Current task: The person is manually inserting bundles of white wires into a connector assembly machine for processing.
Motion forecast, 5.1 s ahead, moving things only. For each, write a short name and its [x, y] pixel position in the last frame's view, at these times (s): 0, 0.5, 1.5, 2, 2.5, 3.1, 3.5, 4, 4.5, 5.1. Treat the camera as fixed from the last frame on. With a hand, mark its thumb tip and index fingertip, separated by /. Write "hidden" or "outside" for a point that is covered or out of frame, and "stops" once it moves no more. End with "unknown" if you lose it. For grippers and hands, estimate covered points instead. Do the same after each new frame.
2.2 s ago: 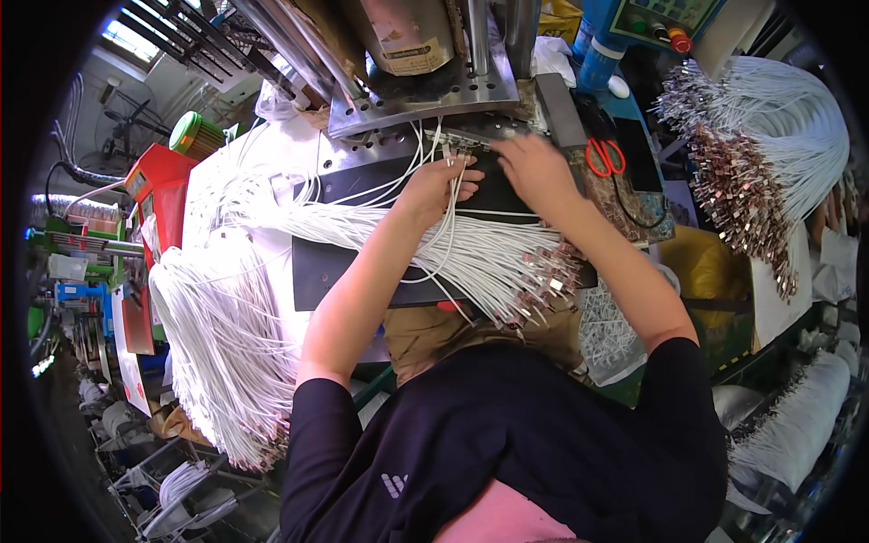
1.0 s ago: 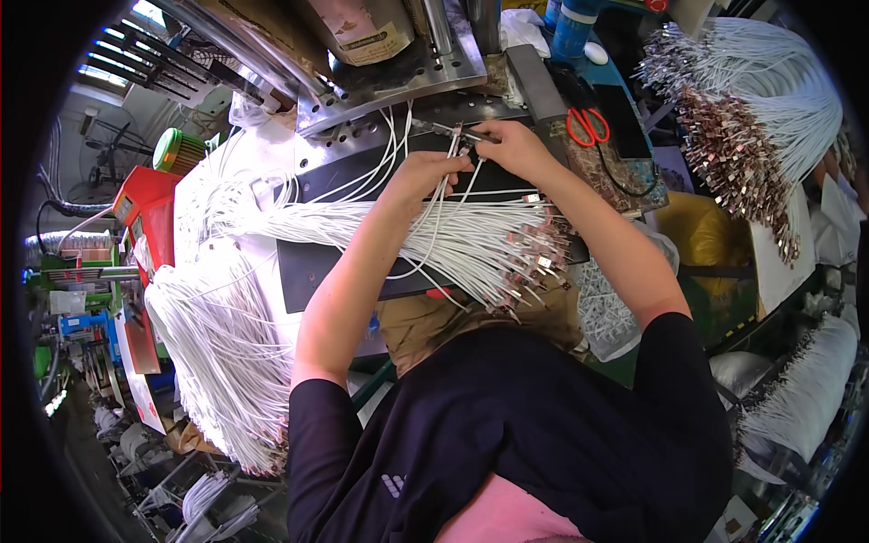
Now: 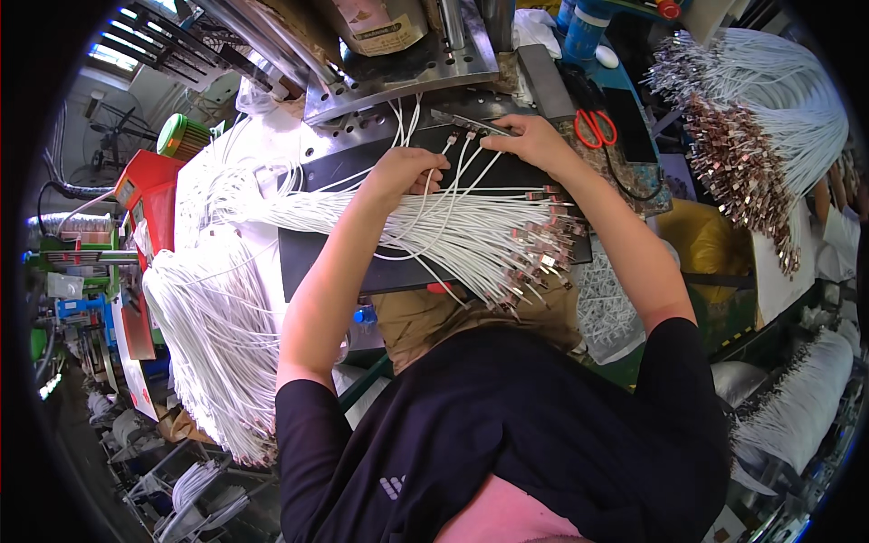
metal connector jig bar: [471, 124] [459, 142] [462, 146] [462, 146] [457, 143] hidden hidden hidden hidden hidden
set of four white USB cables: [398, 140] [398, 140] [374, 96] [190, 143] hidden hidden hidden hidden hidden hidden
set of four white USB cables: [449, 193] [453, 210] [454, 216] [454, 216] [463, 207] [426, 88] [410, 130] [419, 124] [404, 125] [404, 125]
white plastic runner scrap: hidden hidden hidden [421, 94] [448, 123] stops
left hand: [443, 156]/[444, 167] [453, 163]/[443, 171] [434, 86]/[423, 88] [197, 154]/[190, 143] [377, 143]/[370, 148] [428, 94]/[422, 102] [400, 85]/[394, 82] [400, 83]/[388, 60] [400, 323]/[410, 338] [358, 309]/[368, 310]
right hand: [486, 145]/[490, 136] [484, 156]/[484, 148] [443, 29]/[446, 24] [443, 63]/[447, 54] [513, 155]/[502, 136] [444, 31]/[446, 31] [427, 65]/[432, 51] [423, 80]/[428, 57] [652, 218]/[641, 228] [571, 312]/[565, 296]

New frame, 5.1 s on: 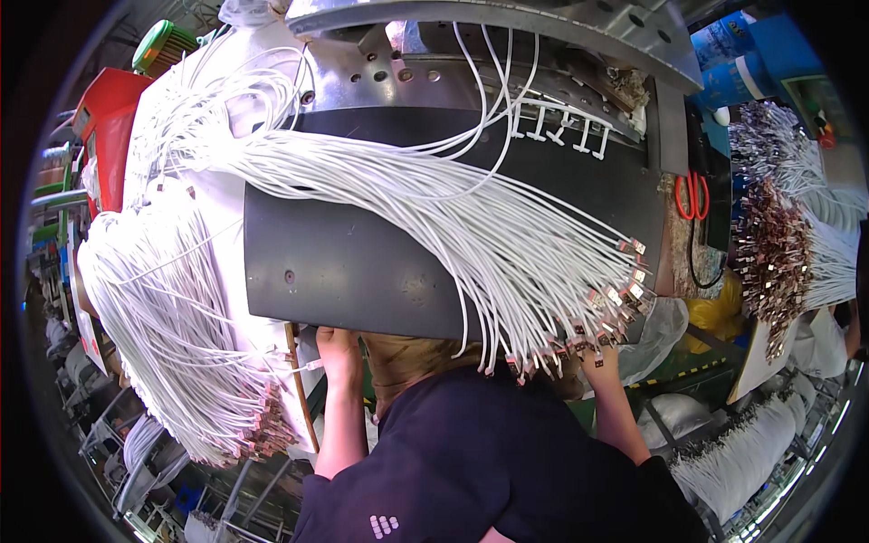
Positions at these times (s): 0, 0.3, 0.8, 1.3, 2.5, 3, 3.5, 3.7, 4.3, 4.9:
set of four white USB cables: hidden hidden hidden hidden [462, 123] [524, 134] [521, 165] [550, 175] [477, 222] [472, 195]
white plastic runner scrap: [559, 126] [559, 126] [559, 126] [742, 332] hidden hidden hidden hidden hidden hidden
left hand: [340, 308]/[353, 311] [339, 306]/[352, 306] [411, 371]/[425, 352] [404, 160]/[394, 127] [407, 109]/[395, 122] [424, 125]/[416, 122] [478, 135]/[461, 140] [516, 194]/[486, 208] [527, 134]/[542, 151] [499, 79]/[521, 88]
right hand: [575, 349]/[573, 329] [571, 349]/[570, 324] [702, 296]/[677, 300] [762, 326]/[757, 320] [522, 202]/[527, 151] [602, 188]/[604, 152] [577, 184]/[573, 157] [605, 194]/[604, 178] [554, 195]/[558, 148] [589, 211]/[598, 178]

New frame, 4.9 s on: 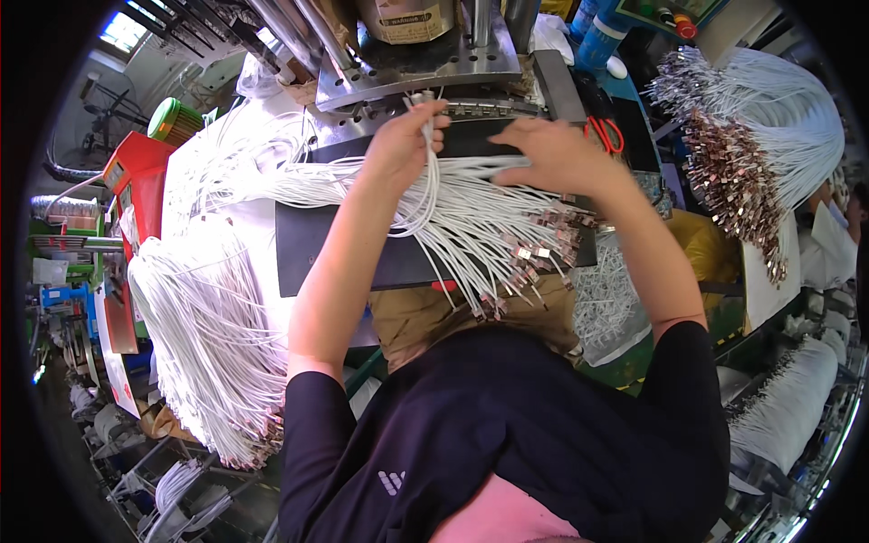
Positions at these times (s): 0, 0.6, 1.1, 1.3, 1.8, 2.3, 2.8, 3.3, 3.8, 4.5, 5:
metal connector jig bar: [482, 109] [465, 111] [469, 118] [465, 124] [464, 132] [467, 131] [484, 133] [487, 135] [476, 141] [478, 151] [478, 151]
set of four white USB cables: [426, 120] [426, 120] [426, 120] [426, 120] [426, 120] [426, 120] [426, 120] [426, 120] [426, 120] [404, 80] [167, 123]
set of four white USB cables: [429, 183] [447, 187] [449, 199] [448, 201] [444, 200] [449, 201] [449, 200] [450, 198] [448, 205] [456, 219] [456, 219]
left hand: [425, 103]/[443, 105] [459, 136]/[469, 139] [481, 159]/[474, 166] [482, 159]/[475, 166] [477, 155]/[480, 168] [481, 149]/[484, 162] [466, 159]/[460, 167] [453, 154]/[446, 164] [455, 155]/[449, 164] [433, 97]/[423, 102] [158, 126]/[158, 123]
right hand: [514, 172]/[516, 148] [509, 121]/[501, 96] [495, 127]/[481, 129] [493, 131]/[478, 131] [488, 147]/[479, 135] [484, 147]/[475, 130] [489, 156]/[488, 142] [492, 156]/[492, 141] [489, 160]/[487, 147] [452, 28]/[456, 22] [456, 58]/[466, 45]

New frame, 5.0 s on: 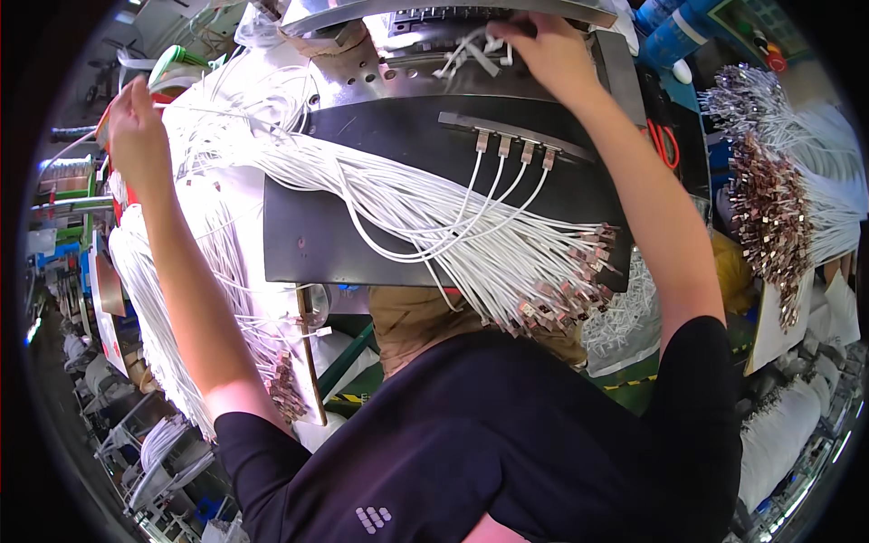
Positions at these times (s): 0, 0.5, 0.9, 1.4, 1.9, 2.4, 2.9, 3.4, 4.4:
metal connector jig bar: [516, 133] [502, 117] hidden hidden hidden hidden hidden hidden hidden
set of four white USB cables: [478, 212] [493, 167] [464, 45] [460, 90] [460, 94] [461, 101] stops
white plastic runner scrap: [475, 53] [497, 101] [497, 101] [497, 101] [497, 101] [497, 101] [497, 101] [497, 101] [685, 303]
left hand: [134, 85]/[137, 81] [511, 204]/[506, 191] [501, 77]/[476, 82] [454, 27]/[442, 7] [440, 21]/outside [356, 286]/[378, 296] [354, 283]/[364, 287] [366, 288]/[379, 294] [380, 132]/[385, 126]
right hand: [508, 19]/[521, 7] [559, 138]/[551, 118] outside [468, 40]/[471, 6] [484, 33]/[492, 14] [607, 305]/[611, 297] [584, 323]/[589, 300] [592, 298]/[593, 278] [692, 312]/[688, 302]

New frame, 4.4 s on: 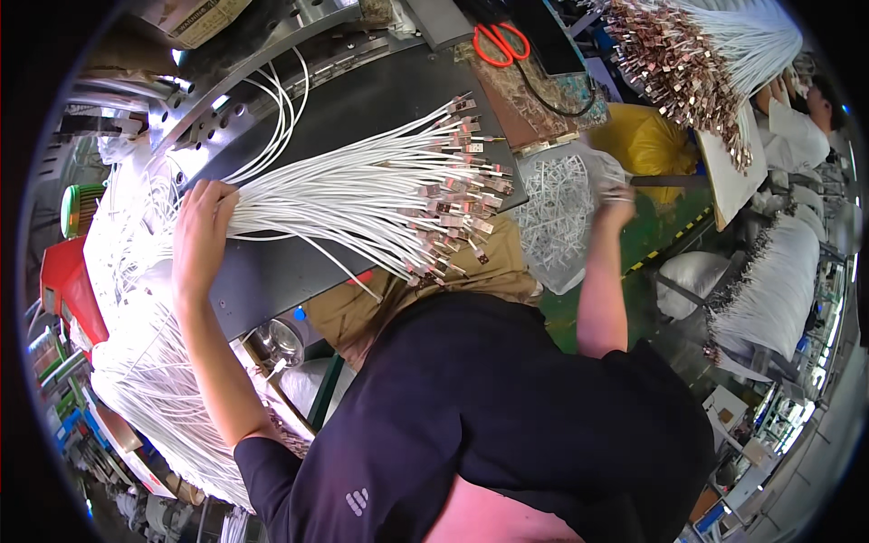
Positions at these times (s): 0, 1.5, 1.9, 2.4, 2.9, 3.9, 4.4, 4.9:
metal connector jig bar: [335, 64] [335, 64] [335, 64] [301, 89] [311, 96] [327, 105] [336, 93] [336, 106]
set of four white USB cables: hidden [344, 250] [319, 269] [312, 192] [317, 189] [323, 191] stops
left hand: [226, 197]/[229, 188] [364, 203]/[379, 226] [357, 165]/[377, 172] [303, 113]/[321, 107] [345, 115]/[353, 128] [342, 126]/[347, 134] [334, 113]/[344, 125] [319, 128]/[327, 142]
right hand: [622, 184]/[613, 177] [365, 146]/[353, 126] [327, 140]/[310, 141] [342, 80]/[323, 61] [353, 83]/[340, 89] [350, 111]/[348, 97] [357, 111]/[360, 95] [359, 121]/[358, 104]

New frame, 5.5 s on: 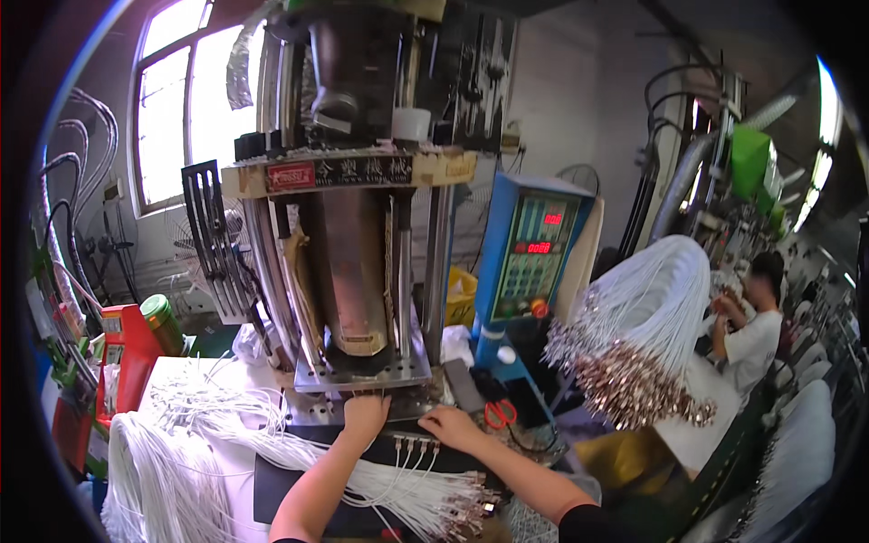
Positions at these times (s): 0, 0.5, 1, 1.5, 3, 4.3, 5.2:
set of four white USB cables: [367, 399] [371, 387] [384, 408] hidden hidden hidden hidden
set of four white USB cables: [409, 464] [409, 464] [409, 464] [409, 464] [373, 429] stops
left hand: [389, 403]/[377, 407] [393, 393]/[387, 401] [407, 415]/[400, 419] [317, 418]/[317, 421] [361, 386]/[353, 381] [325, 536]/[335, 542] outside
right hand: [422, 424]/[426, 420] [400, 350]/[402, 337] [445, 331]/[434, 323] [431, 395]/[432, 384] [381, 365]/[382, 354] [491, 526]/[491, 511] [509, 518]/[510, 518]

